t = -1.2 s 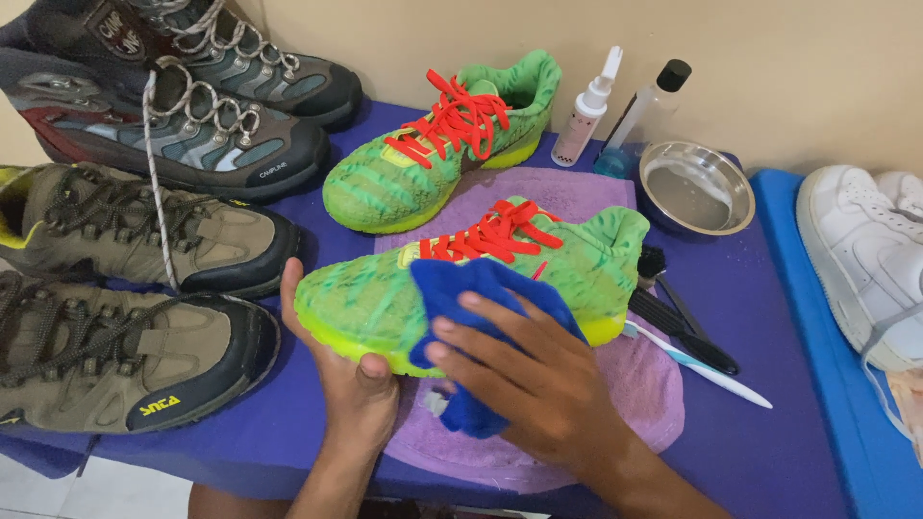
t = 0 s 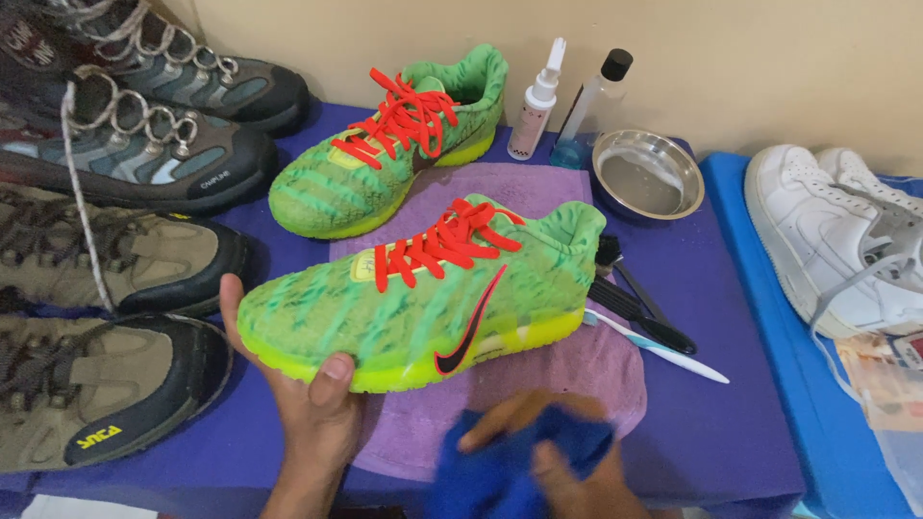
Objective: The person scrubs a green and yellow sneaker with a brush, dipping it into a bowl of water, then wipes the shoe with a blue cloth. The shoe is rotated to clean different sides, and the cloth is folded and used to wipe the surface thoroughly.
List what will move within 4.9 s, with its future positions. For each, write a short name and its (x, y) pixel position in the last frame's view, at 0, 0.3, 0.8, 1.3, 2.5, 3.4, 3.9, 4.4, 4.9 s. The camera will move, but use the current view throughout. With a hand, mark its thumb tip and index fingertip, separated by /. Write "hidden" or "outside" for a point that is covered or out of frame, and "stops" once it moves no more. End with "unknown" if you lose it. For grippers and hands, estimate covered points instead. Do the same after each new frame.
green and yellow sneaker with red laces: (425, 298) (422, 299) (419, 313) (409, 299) (439, 233) stops
blue cloth: (512, 464) (663, 432) (641, 418) (641, 421) (541, 350) (484, 342) (496, 356) (522, 298) (525, 211)
left hand: (339, 360)/(229, 284) (333, 357)/(240, 286) (357, 400)/(241, 335) (398, 403)/(269, 378) (497, 363)/(499, 305) (407, 324)/(397, 290) (378, 313)/(353, 299) (339, 279)/(297, 211) (284, 138)/(253, 102)
right hand: (528, 459)/(496, 442) (671, 389)/(646, 377) (663, 360)/(665, 357) (669, 356)/(666, 361) (606, 343)/(625, 359) (617, 406)/(607, 374) (685, 301)/(668, 306) (748, 279)/(788, 225) (792, 199)/(837, 174)

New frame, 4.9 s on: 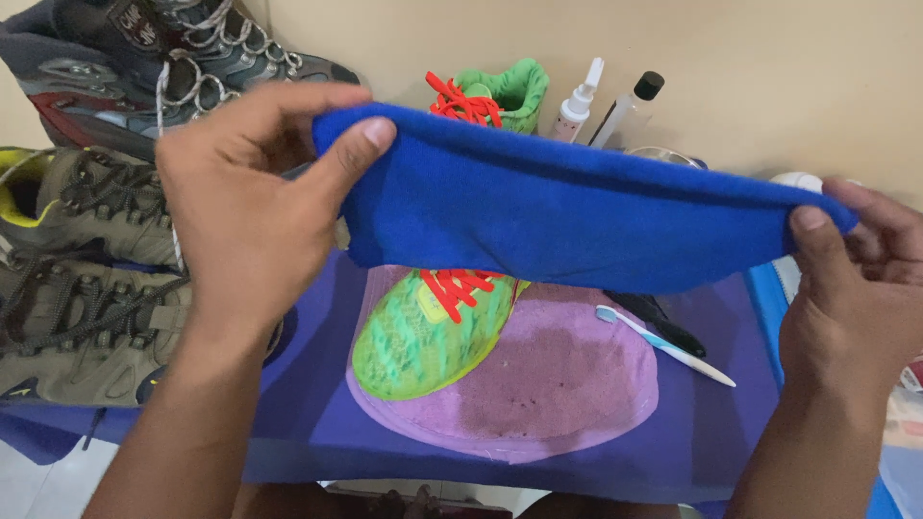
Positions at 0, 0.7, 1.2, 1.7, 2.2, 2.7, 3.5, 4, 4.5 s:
blue cloth: (570, 205) (548, 243) (513, 282) (521, 308) (552, 323) (542, 365) (524, 363) (538, 358) (608, 419)
left hand: (382, 122)/(362, 89) (368, 122)/(356, 122) (393, 212)/(388, 235) (404, 233)/(412, 229) (420, 251)/(432, 255) (524, 301)/(519, 327) (517, 313)/(541, 312) (477, 293)/(505, 303) (560, 383)/(555, 316)
right hand: (805, 214)/(847, 194) (753, 200)/(745, 240) (665, 303)/(653, 276) (679, 308)/(650, 290) (709, 282)/(711, 324) (562, 327)/(575, 331) (561, 349)/(570, 309) (611, 345)/(626, 317) (674, 350)/(659, 360)

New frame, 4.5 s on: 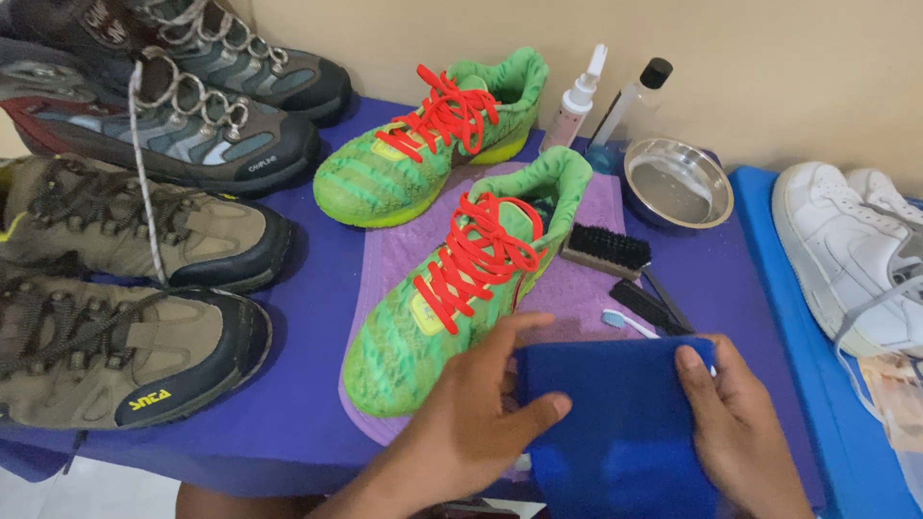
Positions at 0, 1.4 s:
green and yellow sneaker with red laces: (461, 281) (494, 285)
blue cloth: (613, 425) (650, 429)
left hand: (560, 394)/(555, 321) (527, 255)/(452, 234)
right hand: (683, 353)/(667, 362) (621, 373)/(637, 355)

